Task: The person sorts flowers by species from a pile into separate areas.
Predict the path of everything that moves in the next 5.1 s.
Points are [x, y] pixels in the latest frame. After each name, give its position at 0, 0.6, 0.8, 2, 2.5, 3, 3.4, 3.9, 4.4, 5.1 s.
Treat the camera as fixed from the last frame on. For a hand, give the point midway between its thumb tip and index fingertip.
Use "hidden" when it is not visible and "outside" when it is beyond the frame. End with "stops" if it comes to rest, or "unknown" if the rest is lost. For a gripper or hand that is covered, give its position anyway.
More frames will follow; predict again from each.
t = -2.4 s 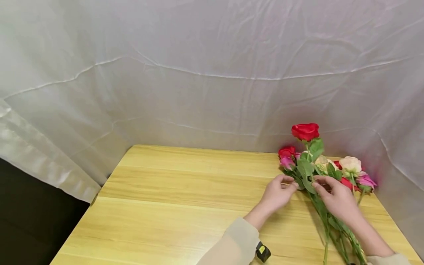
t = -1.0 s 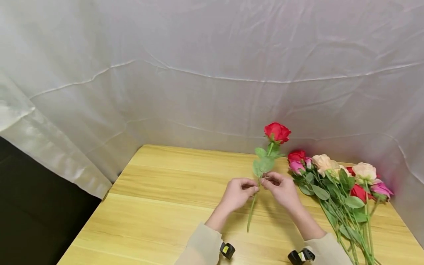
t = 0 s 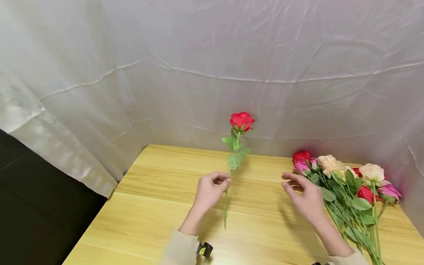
red rose with short stem: [235, 153] [192, 152] [180, 155] [143, 178] [144, 178] [142, 176] stops
pink rosebud with long stem: [307, 176] [307, 176] [307, 176] [307, 176] [307, 176] [307, 176] [311, 183] [310, 188] [315, 183] [320, 180]
left hand: [231, 179] [188, 176] [175, 177] [135, 195] [134, 195] [132, 194] [134, 192] [132, 190] [141, 177] [164, 165]
right hand: [284, 178] [324, 193] [333, 199] [348, 221] [345, 221] [343, 220] [342, 220] [344, 222] [345, 217] [338, 207]

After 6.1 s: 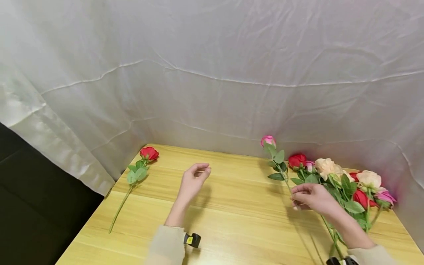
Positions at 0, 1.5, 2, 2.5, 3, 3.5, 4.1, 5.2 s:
pink rosebud with long stem: [281, 172] [261, 165] [254, 164] [236, 155] [209, 151] [186, 159] [183, 167] [191, 172]
pink rosebud with short stem: [315, 176] [315, 176] [315, 176] [315, 176] [315, 176] [315, 176] [315, 176] [322, 182]
left hand: [211, 167] [252, 202] [250, 201] [234, 193] [206, 188] [181, 194] [174, 198] [178, 205]
right hand: [292, 194] [257, 184] [253, 183] [268, 182] [301, 186] [332, 202] [335, 212] [335, 211]

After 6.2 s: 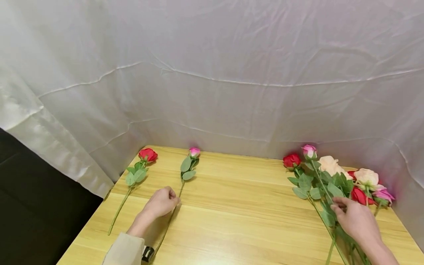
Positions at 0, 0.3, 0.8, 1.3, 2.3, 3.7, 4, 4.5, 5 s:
pink rosebud with short stem: [318, 176] [318, 171] [315, 164] [302, 161] [275, 159] [243, 152] [225, 151] [202, 163] [196, 170]
left hand: [179, 198] [182, 186] [195, 169] [218, 169] [256, 197] [236, 195] [218, 192] [196, 196] [189, 202]
right hand: [333, 201] [330, 197] [320, 190] [301, 188] [268, 188] [282, 185] [296, 190] [310, 200] [313, 205]

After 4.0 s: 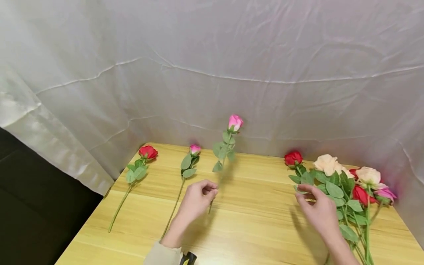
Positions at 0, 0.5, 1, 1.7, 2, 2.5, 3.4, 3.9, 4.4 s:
pink rosebud with short stem: [226, 149] [202, 161] [196, 168] [198, 173] [205, 176] [198, 173] stops
red rose with long stem: [304, 180] [304, 180] [304, 180] [305, 184] [306, 184] [301, 181] [297, 166] [280, 163] [272, 161]
left hand: [218, 190] [196, 194] [189, 200] [185, 206] [187, 208] [186, 207] [203, 185] [232, 187] [252, 201]
right hand: [297, 188] [311, 199] [314, 203] [321, 208] [320, 209] [316, 204] [303, 189] [280, 184] [263, 184]

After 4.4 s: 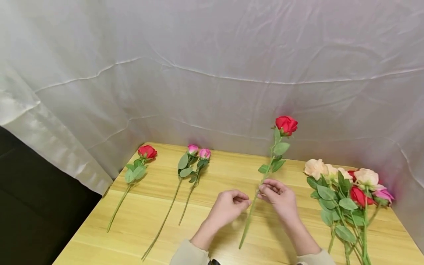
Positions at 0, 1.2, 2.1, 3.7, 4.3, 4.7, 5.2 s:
red rose with long stem: [272, 161] [246, 158] [192, 155] [151, 172] stops
left hand: [251, 201] [231, 199] [183, 196] [132, 205] [137, 205] [139, 200] [154, 184]
right hand: [262, 185] [265, 183] [348, 197] unknown

